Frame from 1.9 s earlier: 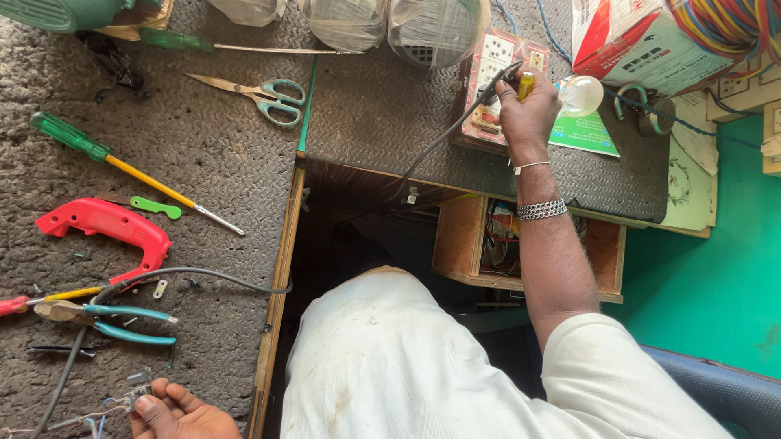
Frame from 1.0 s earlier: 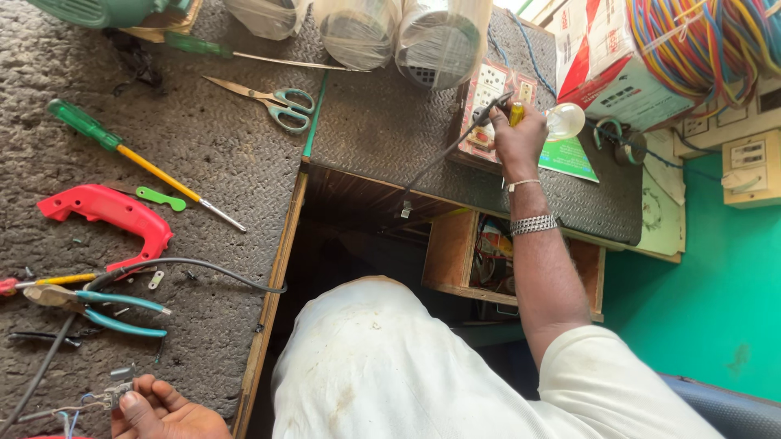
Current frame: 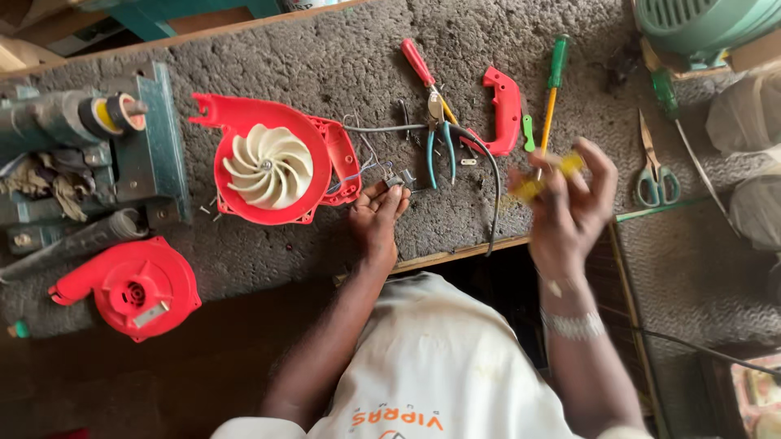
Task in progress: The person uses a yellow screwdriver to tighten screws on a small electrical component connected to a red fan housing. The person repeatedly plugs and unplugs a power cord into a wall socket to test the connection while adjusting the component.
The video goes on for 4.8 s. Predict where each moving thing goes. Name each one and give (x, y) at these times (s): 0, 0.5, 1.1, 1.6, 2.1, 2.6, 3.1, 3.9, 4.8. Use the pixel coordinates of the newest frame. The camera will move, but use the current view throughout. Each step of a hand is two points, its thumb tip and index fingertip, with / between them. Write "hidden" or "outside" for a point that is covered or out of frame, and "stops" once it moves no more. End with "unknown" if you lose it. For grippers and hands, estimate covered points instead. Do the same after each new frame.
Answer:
small yellow tester screwdriver: (543, 177) (420, 129) (419, 133) (414, 131) (413, 136) (413, 137) (410, 134) (425, 186) (421, 191)
right hand: (553, 174)/(577, 145) (434, 111)/(448, 88) (431, 120)/(446, 95) (431, 117)/(437, 90) (433, 122)/(439, 98) (432, 123)/(435, 98) (434, 119)/(433, 94) (409, 191)/(403, 169) (410, 199)/(405, 173)

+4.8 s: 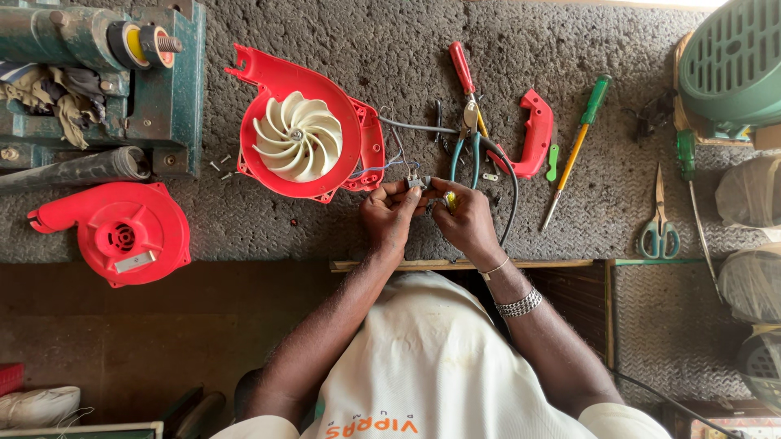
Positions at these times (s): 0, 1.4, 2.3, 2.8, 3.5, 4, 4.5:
small yellow tester screwdriver: (450, 201) (448, 218) (416, 191) (406, 194) (405, 192) (402, 197) (396, 211)
small grey wired switch: (416, 182) (420, 186) (387, 167) (380, 167) (378, 166) (376, 172) (370, 184)
left hand: (416, 191)/(413, 185) (413, 187)/(412, 186) (382, 167)/(380, 168) (377, 164)/(378, 165) (374, 166)/(375, 165) (374, 168)/(375, 168) (368, 178)/(370, 178)
right hand: (439, 206)/(437, 182) (427, 210)/(435, 181) (395, 191)/(400, 166) (388, 194)/(393, 165) (387, 195)/(391, 165) (385, 201)/(388, 168) (380, 216)/(380, 181)

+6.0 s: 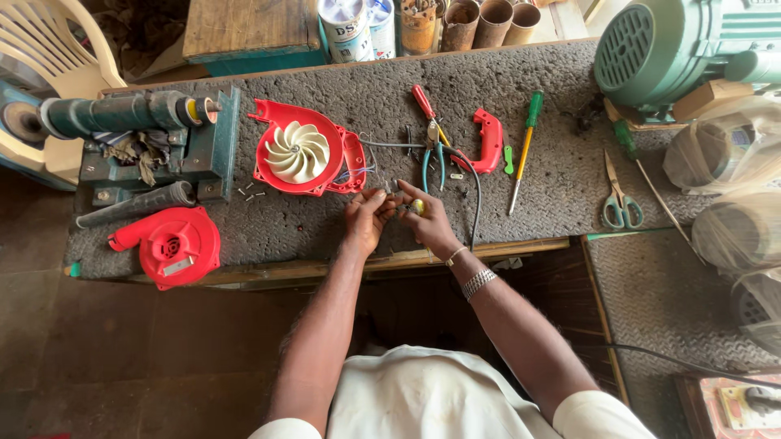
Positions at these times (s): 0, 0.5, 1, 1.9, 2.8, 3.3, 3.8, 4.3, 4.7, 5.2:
small yellow tester screwdriver: (419, 209) (417, 209) (415, 209) (413, 211) (409, 217) (410, 217) (413, 213) (422, 197) (466, 213) outside
small grey wired switch: (390, 191) (390, 194) (385, 193) (383, 193) (381, 194) (381, 194) (383, 191) (391, 180) (413, 188) (398, 182)
left hand: (382, 193)/(382, 191) (384, 195)/(383, 191) (379, 196)/(379, 193) (378, 197)/(378, 194) (375, 200)/(373, 198) (375, 199)/(373, 195) (378, 195)/(376, 192) (386, 187)/(385, 184) (404, 192)/(405, 191) (393, 186)/(394, 188)
right hand: (404, 218)/(401, 183) (406, 214)/(399, 180) (400, 215)/(397, 182) (402, 223)/(394, 182) (398, 228)/(394, 182) (401, 229)/(394, 183) (405, 225)/(400, 178) (413, 210)/(404, 170) (448, 207)/(449, 193) (704, 414)/(717, 420)

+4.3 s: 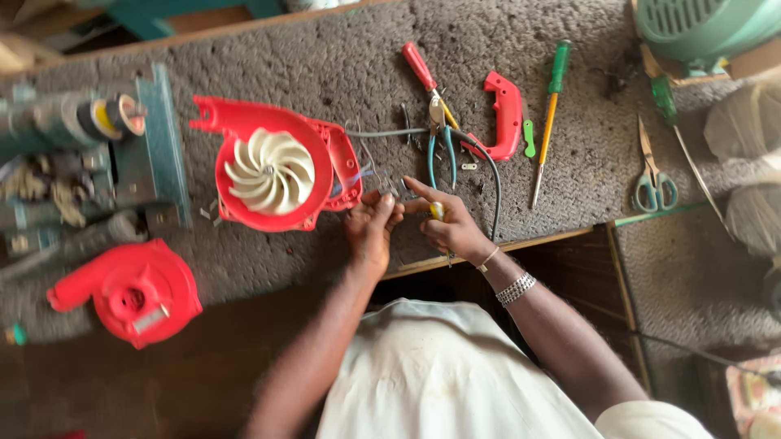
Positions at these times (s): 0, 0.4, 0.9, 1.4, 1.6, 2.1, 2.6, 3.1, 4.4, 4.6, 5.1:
small yellow tester screwdriver: (437, 213) (495, 233) outside outside outside (755, 248) (736, 258) (714, 261) (703, 240) (718, 241) (536, 179)
black power cord plug: outside outside outside outside outside (735, 216) (711, 241) (682, 247) (684, 210) (682, 208) hidden
small grey wired switch: (394, 191) (419, 190) (400, 186) (375, 185) (373, 180) (403, 185) (384, 206) (385, 219) stops
left hand: (388, 199)/(386, 193) (409, 198)/(410, 194) (396, 193)/(396, 193) (372, 189)/(371, 193) (369, 186)/(371, 190) (400, 197)/(399, 192) (384, 217)/(377, 208) (388, 229)/(379, 216) stops
right hand: (427, 233)/(409, 180) (471, 229)/(470, 207) (769, 432)/(780, 434) outside outside (736, 243)/(750, 238) (688, 250)/(707, 250) (678, 259)/(693, 247) (681, 239)/(701, 221) (689, 241)/(705, 229) (541, 189)/(545, 163)

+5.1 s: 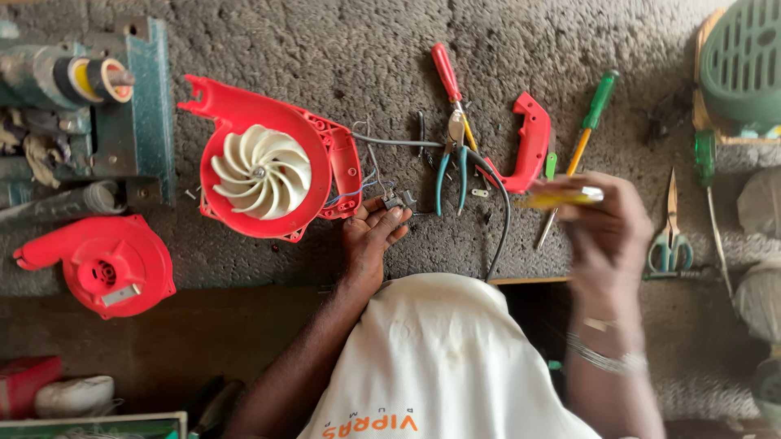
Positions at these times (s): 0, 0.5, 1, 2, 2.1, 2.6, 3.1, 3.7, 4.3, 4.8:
small yellow tester screwdriver: (559, 198) (432, 204) (427, 207) (404, 202) (403, 200) (417, 198) (421, 206) (409, 198) (404, 187) (412, 187)
left hand: (397, 212)/(390, 201) (397, 210)/(394, 200) (395, 209)/(393, 201) (396, 207)/(397, 202) (396, 206)/(397, 201) (398, 206)/(398, 200) (399, 205)/(398, 199) (399, 202)/(399, 197) (405, 203)/(406, 199) (405, 202)/(407, 200)
right hand: (562, 210)/(572, 182) (439, 212)/(454, 194) (433, 215)/(449, 197) (408, 204)/(413, 193) (408, 202)/(408, 194) (421, 200)/(424, 179) (427, 210)/(437, 190) (416, 195)/(422, 182) (441, 163)/(429, 167) (420, 185)/(419, 165)

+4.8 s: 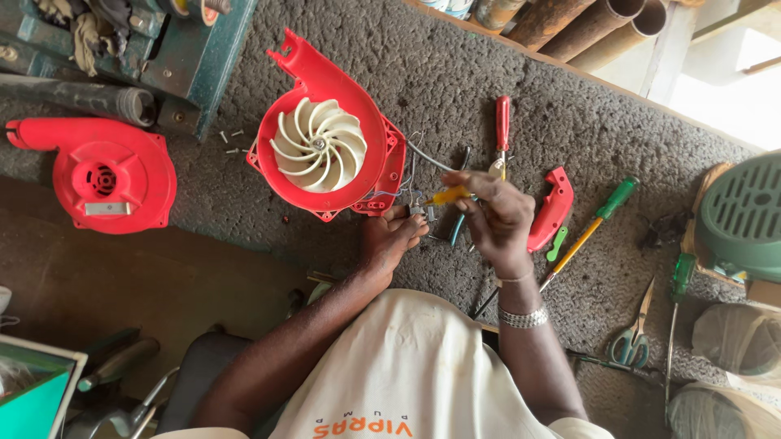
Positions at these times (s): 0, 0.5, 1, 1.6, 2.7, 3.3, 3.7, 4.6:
small yellow tester screwdriver: (447, 196) (447, 208) (451, 200) (454, 196) (383, 227) (488, 204) (458, 201) (450, 211)
right hand: (454, 195)/(456, 178) (458, 215)/(457, 189) (453, 206)/(457, 177) (456, 198)/(458, 171) (410, 248)/(393, 219) (461, 224)/(530, 159) (439, 210)/(481, 185) (429, 209)/(447, 202)

